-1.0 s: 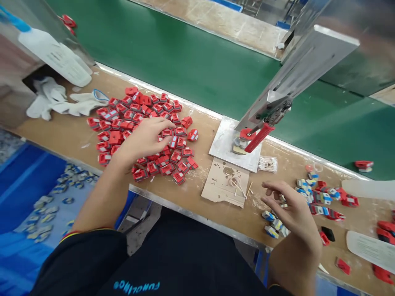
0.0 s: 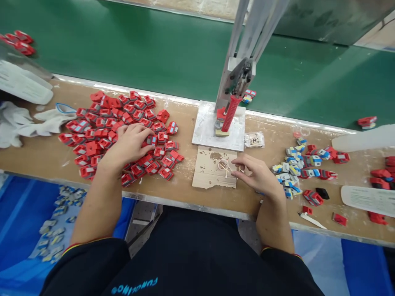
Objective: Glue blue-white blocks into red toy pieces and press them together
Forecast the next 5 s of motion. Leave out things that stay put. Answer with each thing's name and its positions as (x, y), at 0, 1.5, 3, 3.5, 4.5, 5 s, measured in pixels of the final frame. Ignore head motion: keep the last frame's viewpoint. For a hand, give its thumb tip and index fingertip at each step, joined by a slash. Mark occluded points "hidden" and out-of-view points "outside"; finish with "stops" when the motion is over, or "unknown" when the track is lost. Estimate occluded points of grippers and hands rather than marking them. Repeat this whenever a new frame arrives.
red toy piece: hidden (199, 146) (205, 153) (206, 149) (207, 152) (205, 149)
cotton swab: (238, 171) (230, 170) (224, 157) (225, 163) (222, 159) (227, 166)
left hand: (158, 143)/(153, 139) (210, 155)/(208, 142) (216, 165)/(214, 152) (212, 159)/(209, 149) (215, 162)/(214, 153) (212, 158)/(209, 149)
right hand: (230, 172)/(230, 167) (231, 163)/(231, 167) (226, 155)/(227, 161) (228, 161)/(228, 167) (224, 157)/(227, 162) (228, 165)/(227, 167)

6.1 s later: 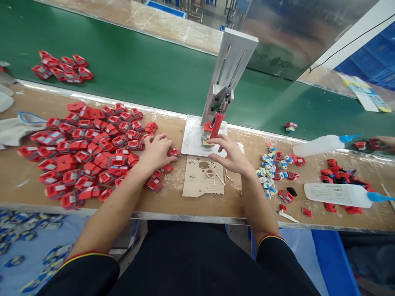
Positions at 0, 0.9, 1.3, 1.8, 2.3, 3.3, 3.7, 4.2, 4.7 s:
red press lever handle: (217, 126) (256, 25) (248, 46) stops
red toy with blue-white block: (208, 127) (195, 121) (201, 158) (220, 174) (224, 174) (222, 173) (217, 173) (236, 141) (246, 116)
left hand: (177, 157)/(171, 151) (199, 128)/(200, 119) (205, 160)/(211, 146) (226, 195)/(227, 162) (233, 183)/(240, 164) (225, 198)/(208, 166) (224, 193)/(225, 167) (195, 166)/(187, 135) (131, 170)/(131, 156)
right hand: (207, 155)/(204, 144) (249, 59)/outside (199, 178)/(201, 149) (209, 190)/(218, 164) (208, 190)/(219, 171) (207, 194)/(215, 165) (215, 179)/(218, 164) (229, 152)/(232, 135) (243, 111)/(242, 119)

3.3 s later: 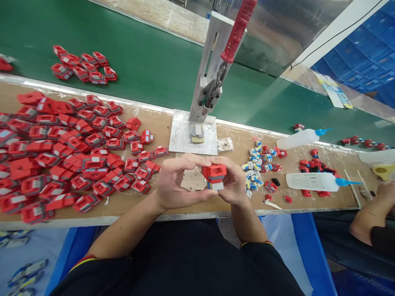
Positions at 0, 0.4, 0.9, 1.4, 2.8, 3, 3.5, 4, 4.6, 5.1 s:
red toy with blue-white block: (214, 175) (209, 175) (226, 138) (235, 111) (242, 121) stops
red toy piece: (160, 151) (160, 151) (160, 151) (160, 151) (160, 151) (160, 151) (160, 151) (162, 152) (182, 175) (181, 181)
blue-white block: hidden hidden hidden hidden (243, 172) (240, 176) (232, 175) (223, 172) (206, 173) (202, 181)
left hand: (217, 196)/(198, 166) (216, 192)/(216, 165) (185, 164)/(175, 132) (111, 172)/(110, 157) (136, 159)/(144, 152) (134, 159)/(143, 152) (150, 158)/(151, 150) (159, 155)/(161, 153) (189, 180)/(187, 166) (184, 193)/(188, 165)
right hand: (198, 193)/(206, 163) (205, 177)/(209, 162) (218, 149)/(221, 131) (231, 107)/(230, 114) (238, 175)/(241, 166) (234, 181)/(246, 171) (224, 181)/(240, 170) (218, 179)/(234, 167) (201, 183)/(206, 167) (197, 192)/(202, 177)

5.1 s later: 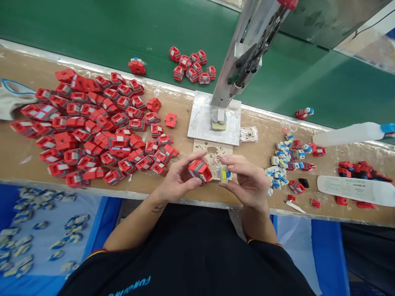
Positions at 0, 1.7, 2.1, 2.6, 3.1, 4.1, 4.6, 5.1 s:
red press lever handle: (288, 3) outside (332, 5) (259, 106) (254, 103) (229, 106) stops
red toy piece: (200, 170) (213, 105) (223, 107) (223, 106) (223, 106) (223, 107) (232, 104) (232, 104)
blue-white block: (224, 173) (212, 114) (221, 115) (221, 114) (221, 115) hidden hidden hidden
bunch of red toy pieces: (193, 66) (193, 66) (193, 66) (193, 66) (193, 66) (250, 85) (245, 83) (256, 96)
left hand: (203, 183)/(208, 154) (214, 117)/(217, 96) (220, 118)/(226, 102) (222, 116)/(227, 102) (222, 118)/(227, 105) (220, 116)/(219, 109) (226, 152)/(235, 159) (287, 80)/(283, 79)
right hand: (216, 184)/(226, 170) outside (273, 23)/outside (246, 113)/(251, 87) (250, 99)/(232, 111) (253, 95)/(264, 89) (240, 96)/(250, 76) (254, 92)/(259, 83)

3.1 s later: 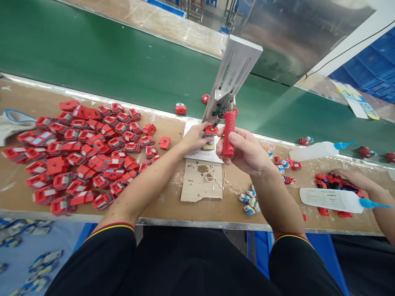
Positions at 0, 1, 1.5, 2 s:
red press lever handle: (229, 134) (215, 132) stops
bunch of red toy pieces: (206, 99) (234, 112) (231, 109) (242, 120)
left hand: (211, 139)/(214, 129) (209, 138)/(208, 132) (213, 171)/(221, 176) (260, 110)/(257, 109)
right hand: (224, 134)/(215, 138) (236, 120)/(244, 115) (226, 120)/(233, 104) (236, 117)/(240, 110)

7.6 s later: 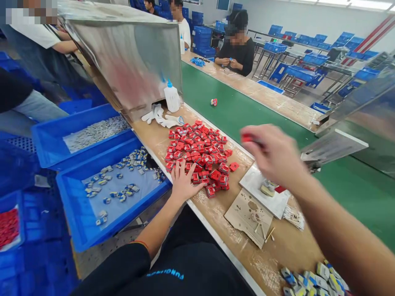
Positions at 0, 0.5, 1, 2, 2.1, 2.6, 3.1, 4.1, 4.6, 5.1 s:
red press lever handle: (280, 189) (280, 189) (280, 189) (280, 189) (280, 189) (280, 189) (288, 181) (374, 138) (363, 145) (363, 145)
red toy piece: (278, 179) (278, 179) (278, 179) (278, 179) (278, 179) (278, 179) (276, 175) (268, 161) (269, 199) (272, 205)
blue-white block: hidden hidden hidden hidden hidden hidden hidden (266, 167) (266, 210) (268, 218)
red toy piece: (248, 139) (193, 141) hidden hidden hidden hidden hidden hidden hidden hidden
left hand: (203, 182)/(194, 164) (198, 177)/(194, 157) (193, 166)/(193, 149) (208, 186)/(204, 169) (207, 186)/(204, 169) (241, 175)/(245, 167) (272, 182)/(280, 180) (270, 168)/(271, 164) (266, 214)/(268, 199) (275, 227)/(280, 194)
right hand: (224, 143)/(216, 135) (190, 143)/(190, 136) (238, 225)/(237, 206) (268, 224)/(268, 217) (269, 223)/(269, 217) (280, 225)/(277, 219) (272, 189)/(270, 179) (376, 155)/outside (259, 215)/(271, 197) (262, 220)/(272, 203)

